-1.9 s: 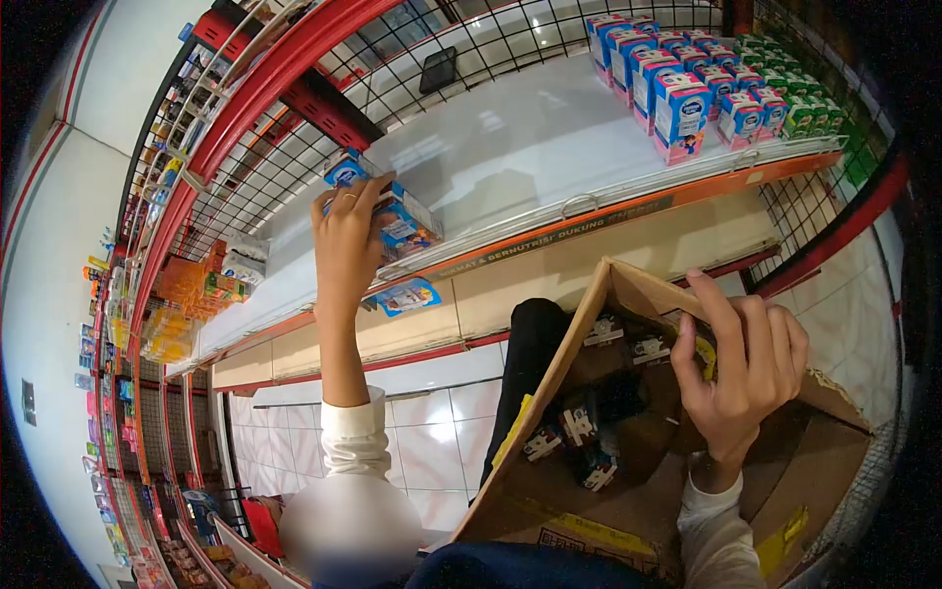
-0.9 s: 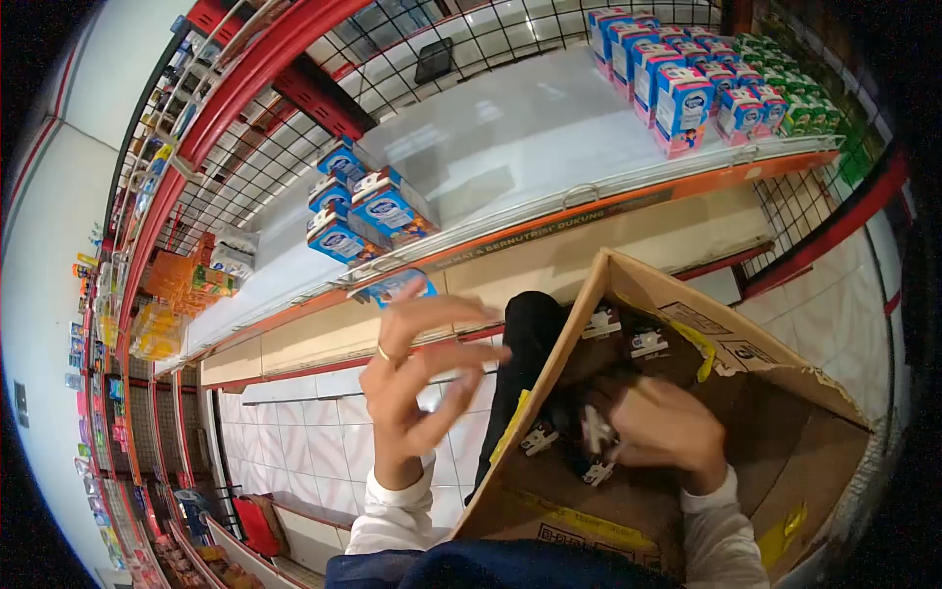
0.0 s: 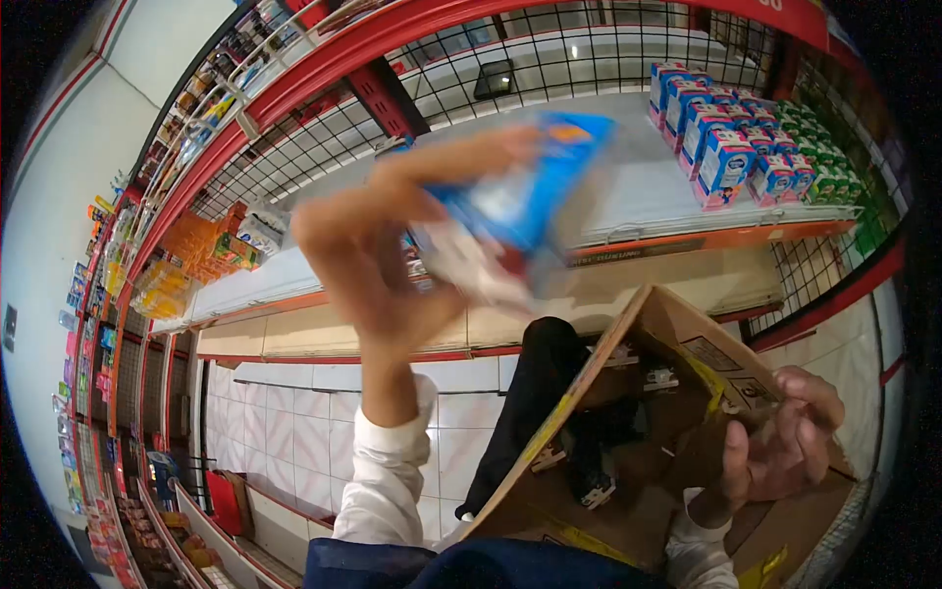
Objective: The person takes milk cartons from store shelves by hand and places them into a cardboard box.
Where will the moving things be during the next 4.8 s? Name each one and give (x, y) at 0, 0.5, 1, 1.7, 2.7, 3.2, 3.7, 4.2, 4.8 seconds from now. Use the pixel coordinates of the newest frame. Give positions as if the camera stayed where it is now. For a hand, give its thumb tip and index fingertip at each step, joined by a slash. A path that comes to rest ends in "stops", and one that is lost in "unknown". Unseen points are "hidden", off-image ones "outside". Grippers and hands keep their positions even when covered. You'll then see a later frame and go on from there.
blue chocolate milk carton: (515, 209) (436, 161) (442, 166) (450, 164) (442, 166) stops
left hand: (529, 272)/(482, 192) (427, 166)/(422, 135) (429, 167)/(441, 136) (444, 173)/(434, 153) (444, 209)/(440, 170) (381, 241)/(394, 197) (372, 215)/(369, 184) (366, 193)/(372, 170) (381, 199)/(373, 165)
right hand: (737, 437)/(816, 431) (726, 408)/(735, 394) (710, 408)/(710, 392) (710, 423)/(705, 404) (709, 416)/(704, 397) (711, 410)/(707, 392) (708, 409)/(707, 390) (703, 405)/(702, 386) (674, 398)/(667, 381)

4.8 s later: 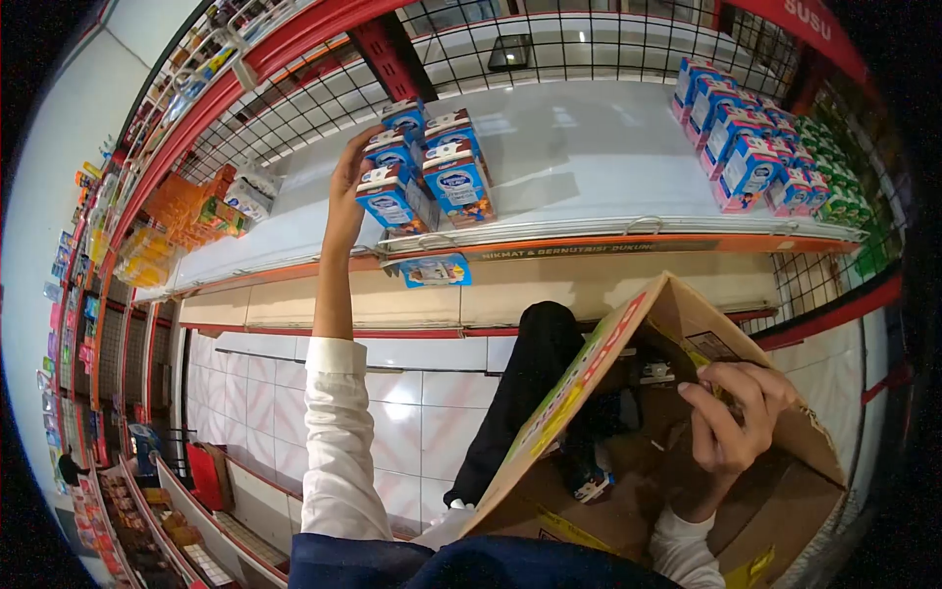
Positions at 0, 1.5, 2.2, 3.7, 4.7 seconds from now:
left hand: (387, 165)/(380, 128) (448, 132)/(451, 111) (458, 185)/(458, 149) (456, 143)/(468, 145) (398, 107)/(419, 101)
right hand: (695, 404)/(693, 388) (706, 400)/(701, 388) (704, 401)/(701, 391) (694, 407)/(695, 390) (631, 413)/(633, 387)

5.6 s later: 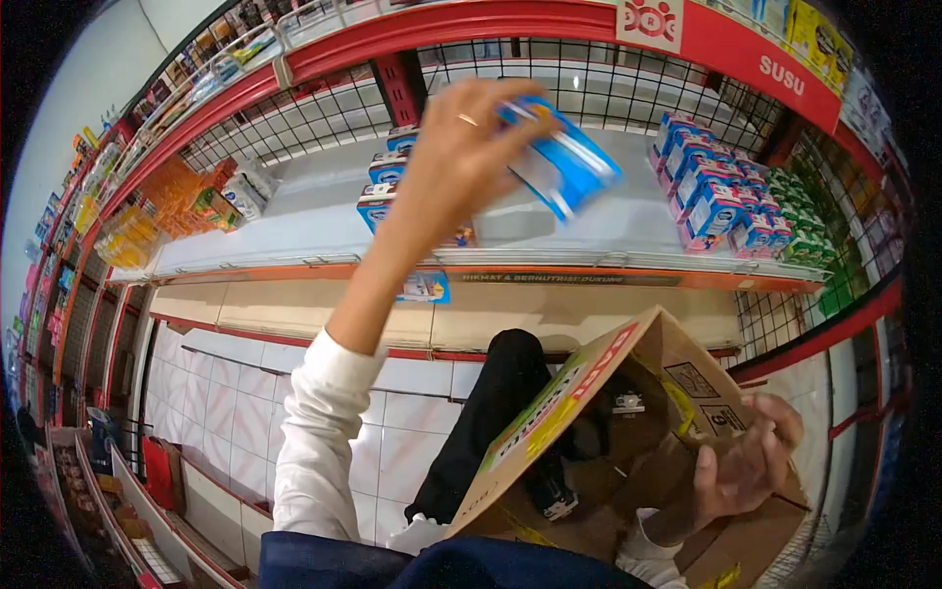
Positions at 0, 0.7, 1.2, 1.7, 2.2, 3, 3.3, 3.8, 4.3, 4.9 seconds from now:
open cardboard box: (633, 456) (635, 438) (639, 440) (636, 434) stops
blue chocolate milk carton: (559, 159) (449, 125) (448, 130) (446, 129) (443, 132) (445, 133) (447, 131) (449, 130) (456, 131) (467, 137)
left hand: (511, 166)/(547, 123) (447, 136)/(449, 105) (443, 137)/(449, 110) (428, 126)/(443, 106) (418, 127)/(418, 118) (425, 128)/(428, 116) (438, 133)/(438, 117) (438, 135)/(448, 115) (427, 137)/(454, 116) (444, 133)/(461, 116)
right hand: (707, 453)/(769, 433) (691, 417)/(726, 386) (687, 412)/(703, 388) (684, 407)/(689, 388) (682, 416)/(675, 389) (668, 419)/(666, 391) stops

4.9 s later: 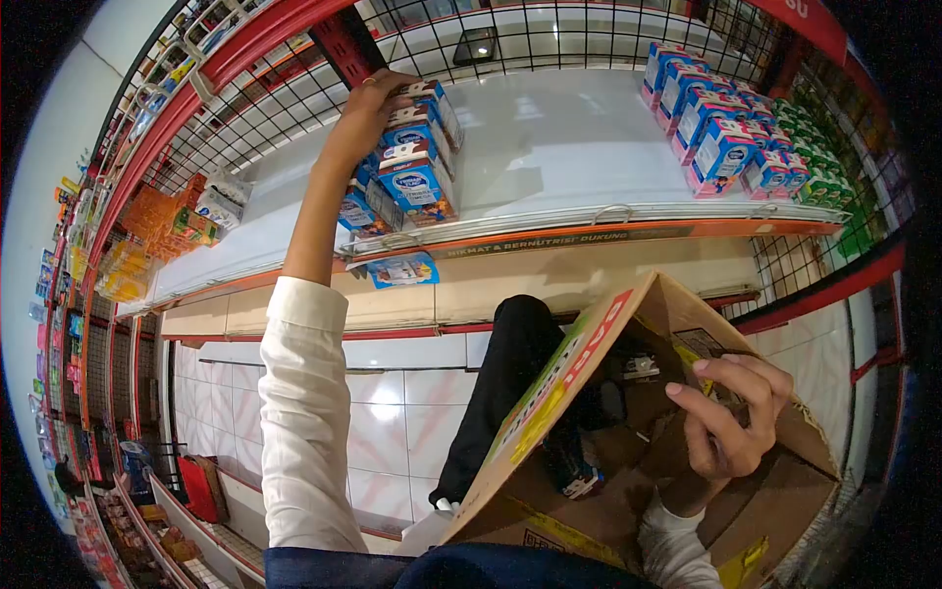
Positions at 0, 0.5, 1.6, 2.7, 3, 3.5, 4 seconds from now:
left hand: (400, 101)/(416, 79) (405, 97)/(416, 76) (401, 100)/(418, 75) (429, 115)/(416, 98) stops
right hand: (693, 411)/(678, 389) (693, 409)/(674, 388) (688, 408)/(674, 385) (687, 406)/(674, 381) (686, 409)/(674, 381) (684, 405)/(673, 382) (673, 407)/(669, 387)

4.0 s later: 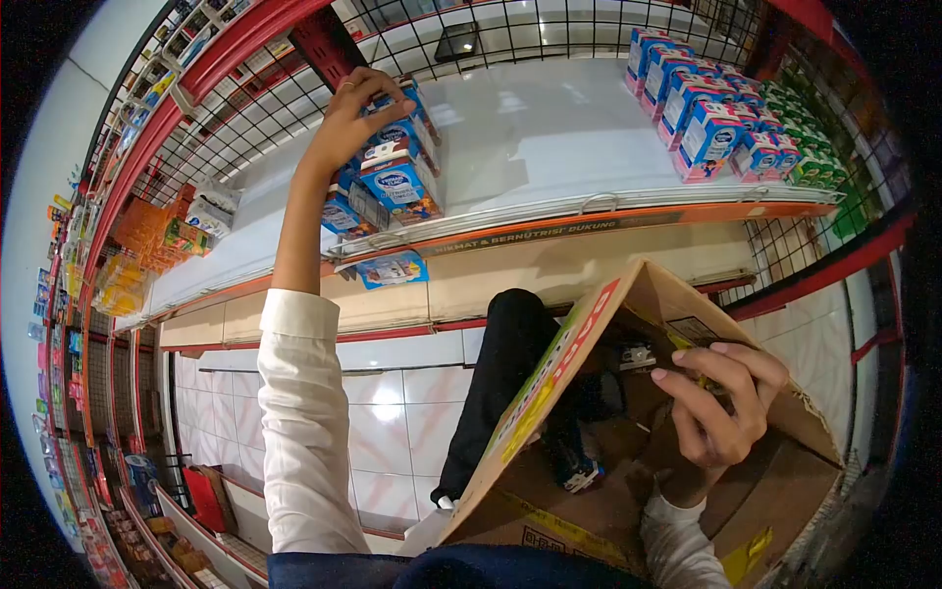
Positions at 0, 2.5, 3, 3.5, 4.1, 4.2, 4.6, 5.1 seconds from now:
open cardboard box: (643, 430) hidden (613, 435) (613, 435) (613, 435) (613, 435) (613, 435) (655, 424)
blue chocolate milk carton: (637, 356) hidden hidden hidden (675, 494) (712, 424) (598, 237) (495, 159)

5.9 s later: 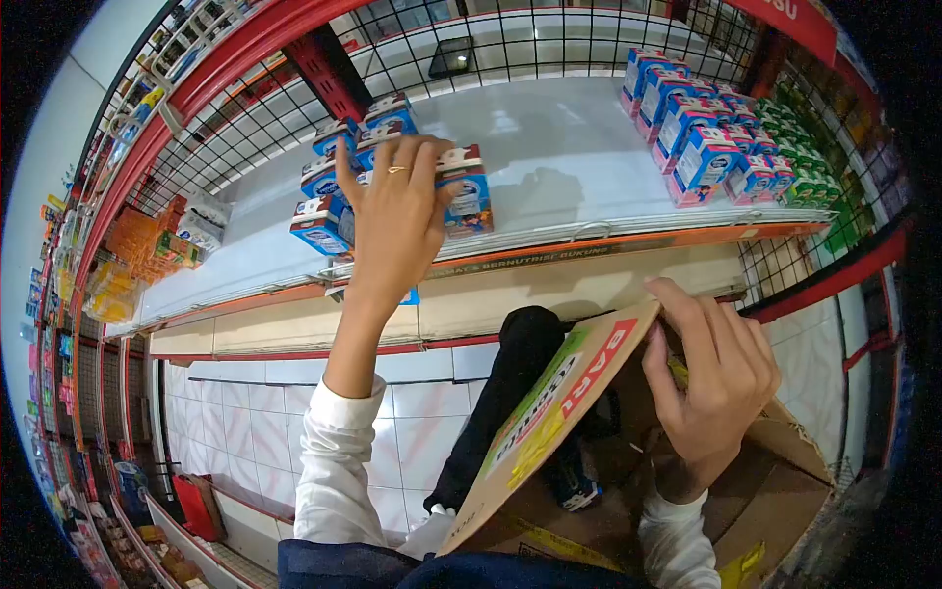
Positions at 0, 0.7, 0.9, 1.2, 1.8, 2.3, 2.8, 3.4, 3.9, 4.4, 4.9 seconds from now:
open cardboard box: (636, 449) (627, 449) (625, 449) (628, 449) (655, 471) (646, 462) (603, 465) (553, 474) (553, 474) (644, 464) (649, 449)
blue chocolate milk carton: hidden hidden hidden hidden hidden hidden (612, 518) (739, 361) (720, 265) (457, 76) (458, 124)
left hand: (452, 187)/(448, 151) (332, 232)/(324, 190) (333, 229)/(321, 188) (360, 234)/(331, 191) (604, 475)/(637, 428) (560, 471)/(594, 448) (556, 471)/(583, 456) (632, 448)/(686, 352) (621, 286)/(645, 247) (462, 94)/(438, 38) (453, 129)/(455, 86)
right hand: (666, 334)/(665, 283) (656, 329)/(653, 279) (655, 329)/(652, 279) (656, 328)/(652, 279) (677, 389)/(678, 369) (583, 485)/(554, 466) (614, 535)/(598, 490) (716, 412)/(768, 373) (732, 360)/(765, 282) (694, 361)/(715, 321) (680, 363)/(716, 311)

